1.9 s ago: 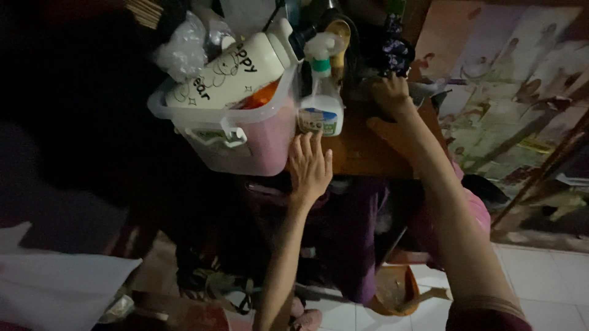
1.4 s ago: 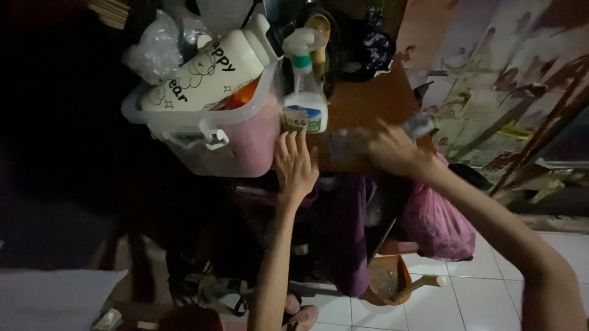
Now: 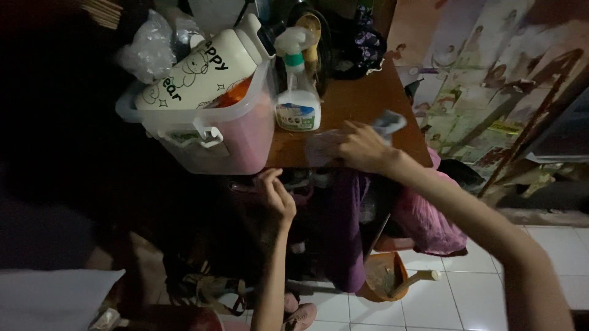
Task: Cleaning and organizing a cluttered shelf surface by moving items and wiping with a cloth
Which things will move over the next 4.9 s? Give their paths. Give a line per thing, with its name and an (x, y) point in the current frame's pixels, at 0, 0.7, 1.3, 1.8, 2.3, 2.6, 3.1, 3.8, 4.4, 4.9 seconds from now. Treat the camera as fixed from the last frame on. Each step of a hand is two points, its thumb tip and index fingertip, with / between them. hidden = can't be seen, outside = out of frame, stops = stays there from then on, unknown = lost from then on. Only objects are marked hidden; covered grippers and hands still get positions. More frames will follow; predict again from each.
grey cleaning cloth: (350, 141) (394, 145) (364, 132) (372, 126) (368, 112) (365, 109) (346, 107) (373, 108) (375, 98) (341, 100)
left hand: (277, 178)/(281, 169) (287, 173)/(292, 170) (349, 146)/(350, 139) (385, 111)/(348, 99) (367, 98)/(357, 85) (381, 89)/(365, 84) (359, 99)/(351, 79) (388, 115)/(385, 92) (392, 97)/(380, 87) (361, 94)/(345, 80)
right hand: (344, 160)/(346, 151) (398, 158)/(375, 150) (364, 147)/(355, 116) (389, 138)/(387, 106) (392, 130)/(382, 113) (391, 130)/(376, 118) (435, 123)/(423, 115) (373, 78)/(373, 42) (385, 71)/(368, 36) (382, 68)/(367, 34)

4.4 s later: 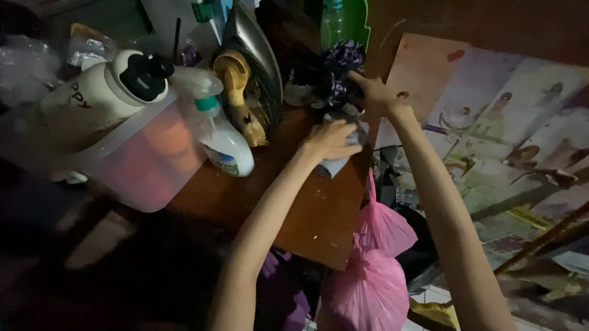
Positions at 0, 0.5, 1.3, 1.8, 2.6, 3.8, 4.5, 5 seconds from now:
grey cleaning cloth: (341, 144) (310, 135) (273, 197) (298, 190) (317, 142) (245, 225) (213, 215) (286, 177)
left hand: (359, 148)/(352, 131) (332, 134)/(321, 113) (279, 219)/(298, 193) (316, 206)/(325, 176) (336, 140)/(330, 120) (270, 243)/(273, 208) (232, 218)/(227, 187) (308, 172)/(304, 146)
right hand: (361, 114)/(346, 71) (362, 109)/(349, 67) (355, 123)/(349, 97) (355, 230)/(340, 226) (338, 262)/(329, 253) (331, 260)/(333, 248) (332, 259)/(335, 244) (332, 261)/(334, 249)

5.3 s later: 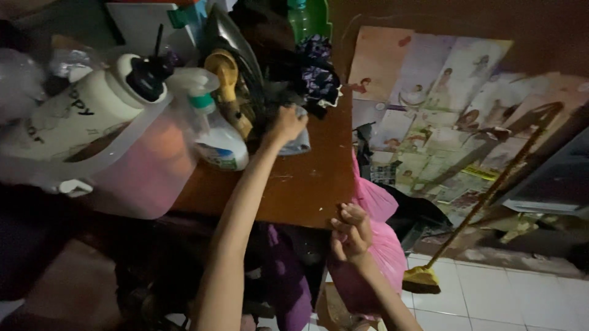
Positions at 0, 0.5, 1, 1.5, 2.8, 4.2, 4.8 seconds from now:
grey cleaning cloth: (291, 131) (303, 142) (296, 206) (208, 209) (295, 124) (418, 225) (550, 231)
left hand: (306, 117)/(296, 108) (324, 143)/(316, 129) (316, 224)/(320, 194) (228, 210)/(218, 185) (311, 110)/(300, 104) (401, 195)/(425, 204) (528, 209)/(533, 182)
right hand: (337, 230)/(336, 218) (337, 224)/(336, 213) (344, 223)/(342, 216) (341, 226)/(343, 215) (341, 224)/(337, 221) (440, 252)/(435, 252) (581, 265)/(544, 235)

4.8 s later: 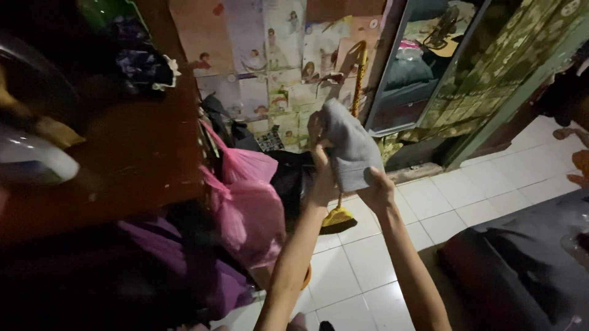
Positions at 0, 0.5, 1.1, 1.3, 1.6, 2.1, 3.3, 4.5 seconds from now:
grey cleaning cloth: (350, 147) (328, 114) (312, 124) (303, 120) (285, 111) (279, 114) (282, 110) (293, 126)
left hand: (327, 136)/(326, 114) (311, 120)/(299, 106) (303, 110)/(293, 103) (292, 131)/(291, 127) (261, 115)/(277, 110) (253, 113)/(256, 107) (283, 118)/(271, 116) (284, 146)/(265, 138)
right hand: (372, 165)/(354, 152) (340, 124)/(338, 124) (319, 127)/(324, 130) (317, 122)/(320, 124) (303, 108)/(296, 94) (302, 114)/(297, 101) (288, 106)/(288, 104) (306, 127)/(304, 127)

